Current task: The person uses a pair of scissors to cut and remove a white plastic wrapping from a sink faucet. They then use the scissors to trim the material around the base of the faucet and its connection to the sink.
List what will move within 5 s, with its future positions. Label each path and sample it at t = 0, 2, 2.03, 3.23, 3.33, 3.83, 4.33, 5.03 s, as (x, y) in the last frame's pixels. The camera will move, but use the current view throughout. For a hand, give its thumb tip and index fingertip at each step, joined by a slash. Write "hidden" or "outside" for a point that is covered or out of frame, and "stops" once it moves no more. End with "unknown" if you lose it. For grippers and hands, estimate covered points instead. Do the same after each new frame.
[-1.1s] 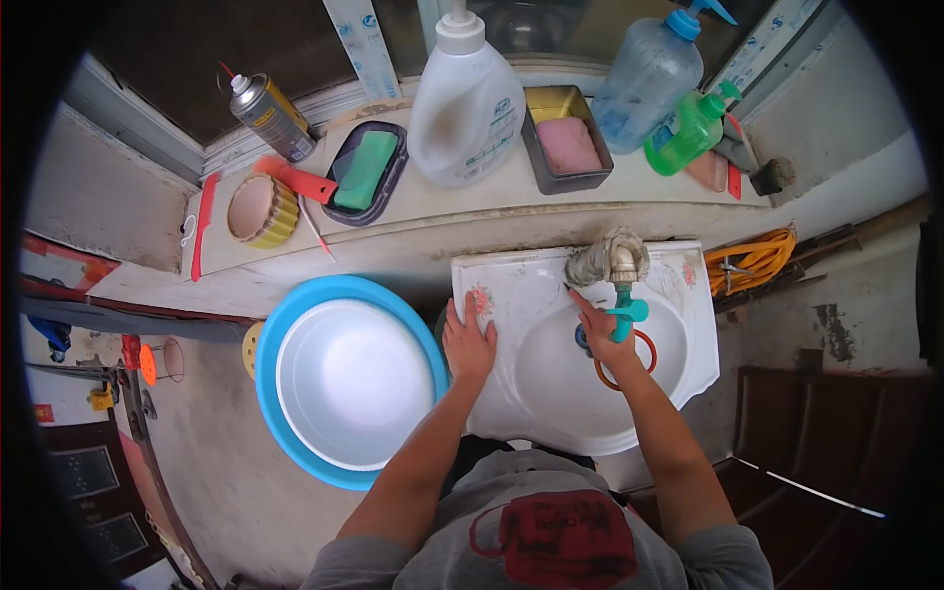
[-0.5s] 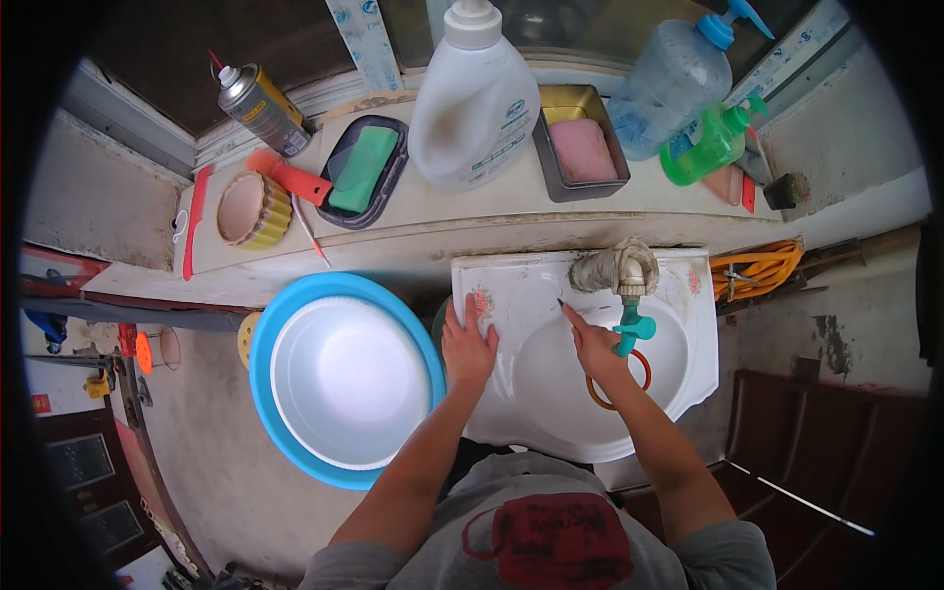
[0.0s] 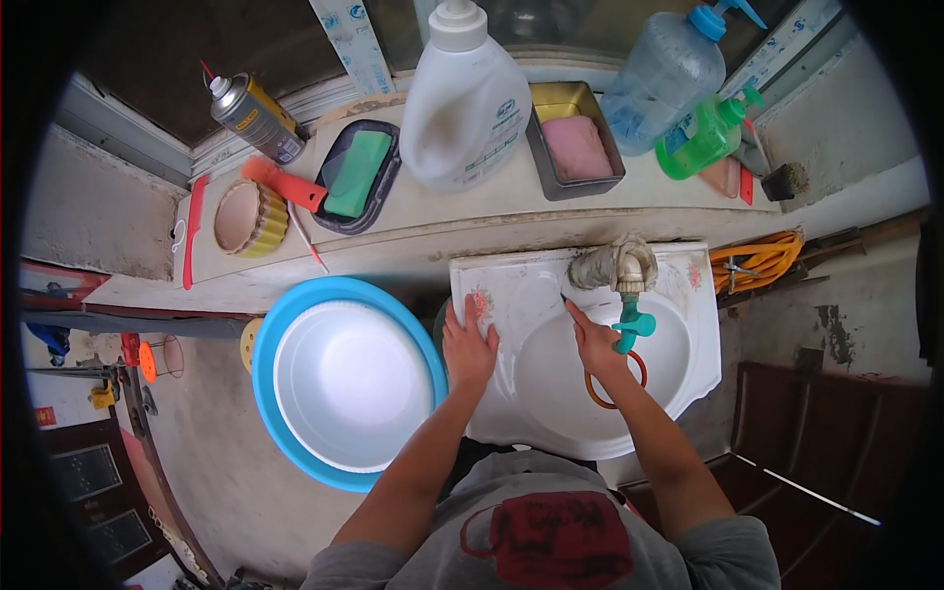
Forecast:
red-handled scissors: (605, 366) (595, 362) (595, 362) (598, 371) (600, 366) (595, 367) (591, 377) (583, 388)
left hand: (490, 328)/(469, 297) (569, 336)/(599, 344) (569, 337)/(600, 346) (573, 346)/(602, 353) (575, 341)/(606, 348) (575, 341)/(603, 349) (573, 346)/(603, 355) (572, 348)/(595, 366)
right hand: (579, 328)/(571, 305) (566, 318)/(565, 292) (566, 320)/(565, 294) (569, 330)/(564, 301) (573, 323)/(569, 296) (571, 323)/(567, 299) (569, 330)/(565, 305) (559, 335)/(555, 313)

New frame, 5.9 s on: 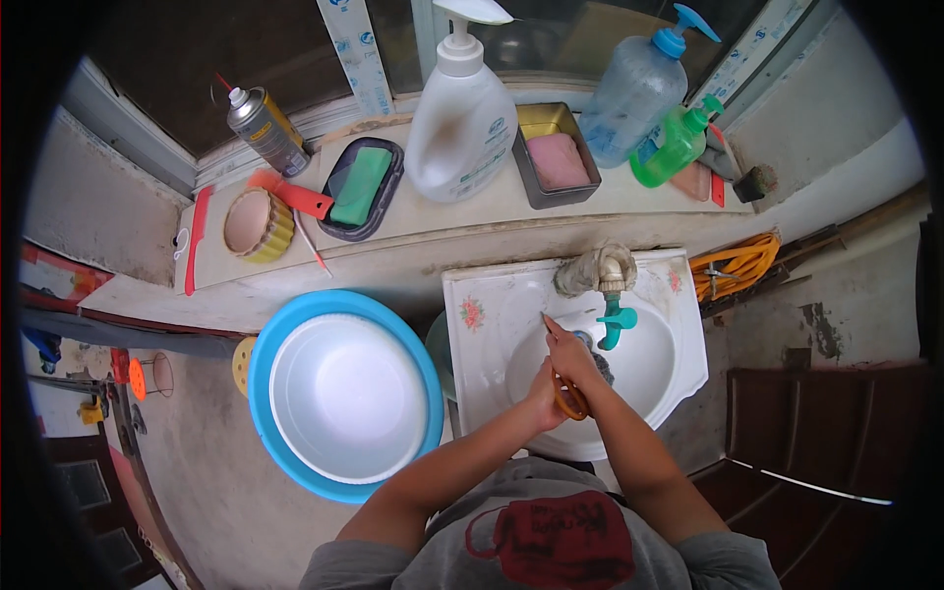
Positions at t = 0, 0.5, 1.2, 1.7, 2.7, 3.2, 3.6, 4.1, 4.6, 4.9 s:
left hand: (556, 352)/(576, 364) (550, 358)/(574, 365) (550, 354)/(577, 362) (546, 365)/(573, 371) (544, 367)/(566, 368) (544, 368)/(569, 374) (542, 369)/(567, 376) (531, 369)/(554, 367) stops
right hand: (548, 338)/(544, 320) (539, 343)/(534, 326) (542, 339)/(538, 323) (534, 350)/(527, 334) (531, 345)/(521, 323) (537, 346)/(531, 323) (530, 351)/(521, 328) (517, 348)/(507, 324) stops

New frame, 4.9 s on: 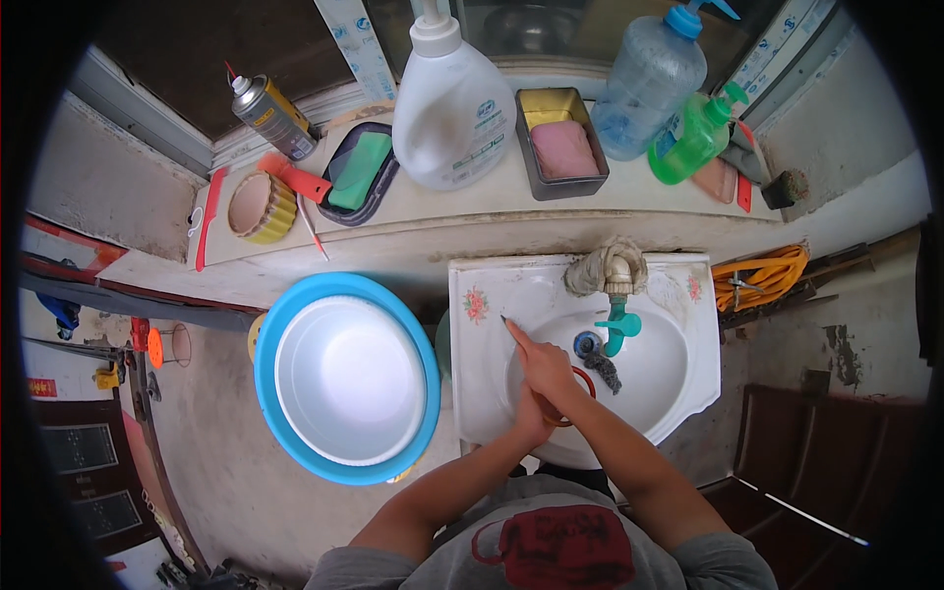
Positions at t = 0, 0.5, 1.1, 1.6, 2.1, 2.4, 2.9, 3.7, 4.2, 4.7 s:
red-handled scissors: (556, 395) (555, 398) (554, 385) (544, 396) (540, 383) (534, 382) (536, 370) (540, 372) (543, 373) (535, 377)
left hand: (532, 374)/(558, 370) (530, 378)/(558, 375) (528, 371)/(556, 368) (524, 373)/(553, 372) (526, 352)/(554, 357) (528, 344)/(553, 351) (522, 331)/(547, 345) (530, 332)/(555, 349) (534, 332)/(555, 349) (529, 339)/(548, 352)
right hand: (521, 350)/(513, 323) (521, 352)/(513, 326) (519, 344)/(512, 318) (520, 348)/(515, 321) (524, 330)/(522, 304) (523, 320)/(524, 293) (529, 308)/(534, 282) (528, 314)/(528, 289) (530, 315)/(531, 288) (521, 319)/(519, 293)

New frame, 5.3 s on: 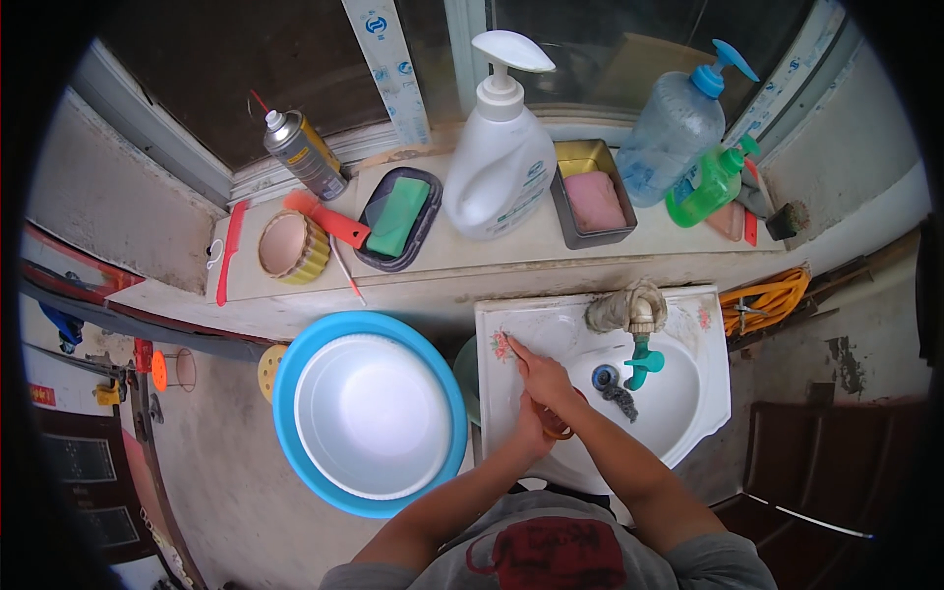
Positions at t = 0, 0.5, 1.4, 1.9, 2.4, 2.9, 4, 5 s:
red-handled scissors: (547, 412) (523, 400) (518, 399) (509, 400) (501, 395) (501, 402) (515, 399) (517, 391)
left hand: (535, 382)/(558, 382) (508, 371)/(533, 371) (501, 370)/(528, 369) (498, 367)/(525, 367) (489, 364)/(515, 363) (491, 371)/(517, 369) (504, 367)/(529, 367) (512, 355)/(538, 359)
right hand: (525, 358)/(518, 332) (503, 343)/(501, 320) (497, 342)/(493, 319) (495, 340)/(493, 319) (490, 335)/(489, 311) (490, 341)/(490, 318) (506, 339)/(506, 318) (509, 330)/(509, 307)

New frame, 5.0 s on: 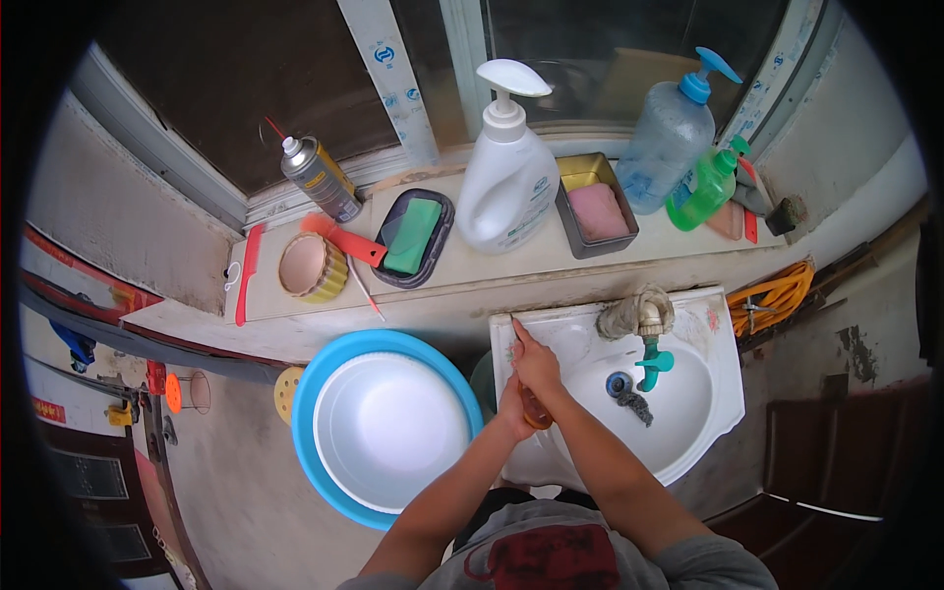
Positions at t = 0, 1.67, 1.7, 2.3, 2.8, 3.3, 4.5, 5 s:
red-handled scissors: (533, 401) (569, 385) (571, 386) (524, 404) (540, 402) (565, 406) (561, 401) (557, 408)
left hand: (526, 367)/(552, 370) (552, 359)/(580, 358) (559, 360)/(586, 359) (510, 377)/(536, 374) (529, 380)/(552, 377) (558, 378)/(575, 388) (553, 374)/(571, 388) (555, 398)/(569, 405)
right hand: (523, 343)/(522, 321) (555, 335)/(552, 315) (561, 335)/(557, 314) (506, 354)/(508, 325) (517, 352)/(515, 325) (563, 353)/(569, 329) stops

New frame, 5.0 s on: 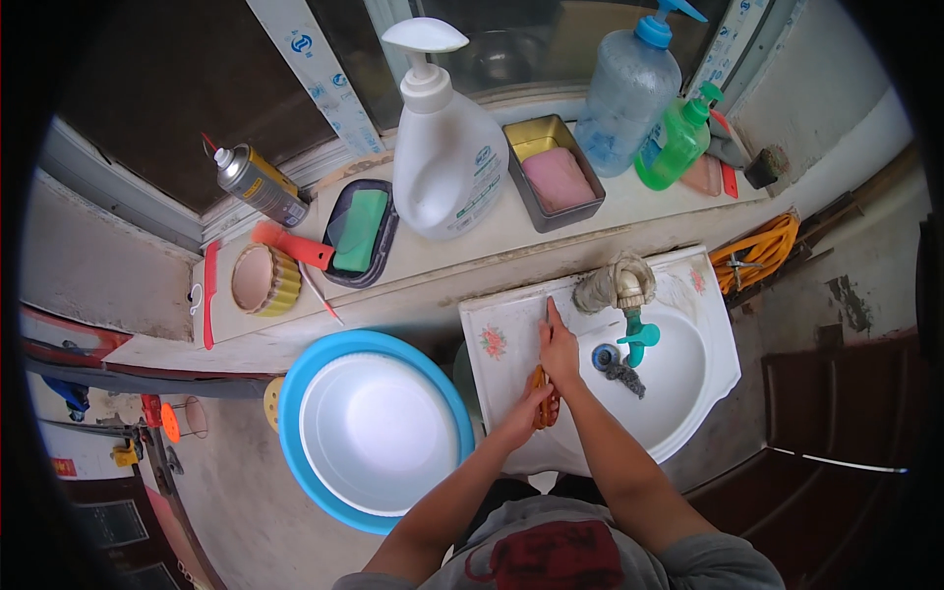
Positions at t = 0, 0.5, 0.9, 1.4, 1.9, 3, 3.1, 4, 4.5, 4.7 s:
red-handled scissors: (544, 389) (549, 388) (553, 392) (556, 386) (559, 384) (544, 386) (525, 382) (555, 388) (522, 383) (552, 380)
left hand: (541, 379)/(557, 385) (535, 380)/(555, 378) (546, 375)/(563, 371) (549, 371)/(566, 365) (553, 373)/(569, 366) (530, 379)/(549, 374) (512, 378)/(533, 369) (548, 374)/(565, 379) (513, 369)/(535, 363) (543, 367)/(561, 366)
right hand: (543, 324)/(550, 299) (515, 329)/(513, 303) (525, 324)/(523, 302) (531, 318)/(531, 296) (534, 317)/(534, 292) (508, 326)/(507, 304) (492, 326)/(492, 305) (537, 317)/(537, 299) (488, 319)/(487, 300) (528, 312)/(527, 294)

